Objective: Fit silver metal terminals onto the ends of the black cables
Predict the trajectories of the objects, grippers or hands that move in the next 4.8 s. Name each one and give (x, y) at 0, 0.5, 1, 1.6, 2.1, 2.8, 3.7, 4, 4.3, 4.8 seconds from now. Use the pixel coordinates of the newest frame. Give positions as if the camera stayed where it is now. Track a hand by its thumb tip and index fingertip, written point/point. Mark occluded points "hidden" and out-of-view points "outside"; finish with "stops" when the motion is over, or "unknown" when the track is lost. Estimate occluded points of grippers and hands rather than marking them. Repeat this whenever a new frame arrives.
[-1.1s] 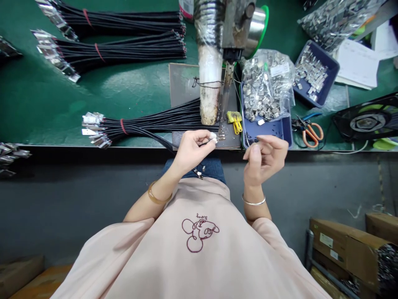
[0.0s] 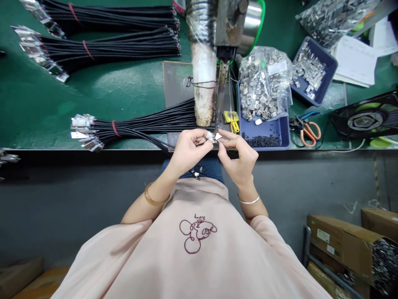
silver metal terminal: (218, 137) (218, 138) (220, 145) (219, 146) (215, 149) (215, 148) (215, 148) (215, 147) (213, 141) (214, 139)
thin solder wire: (229, 112) (230, 113) (225, 123) (239, 126) hidden hidden (232, 127) (231, 125) (232, 123) (223, 120)
left hand: (212, 144)/(209, 149) (212, 144)/(208, 148) (213, 148)/(212, 148) (208, 152)/(205, 154) (209, 153)/(205, 156) (210, 152)/(206, 154) (210, 149)/(207, 155) (210, 148)/(206, 153) (209, 144)/(206, 150) (209, 141)/(208, 148)
right hand: (222, 145)/(221, 149) (221, 147)/(220, 152) (222, 149)/(224, 153) (238, 150)/(239, 150) (219, 147)/(217, 151) (217, 145)/(218, 151) (218, 152)/(215, 144) (223, 146)/(222, 149) (237, 141)/(237, 135) (221, 141)/(222, 143)

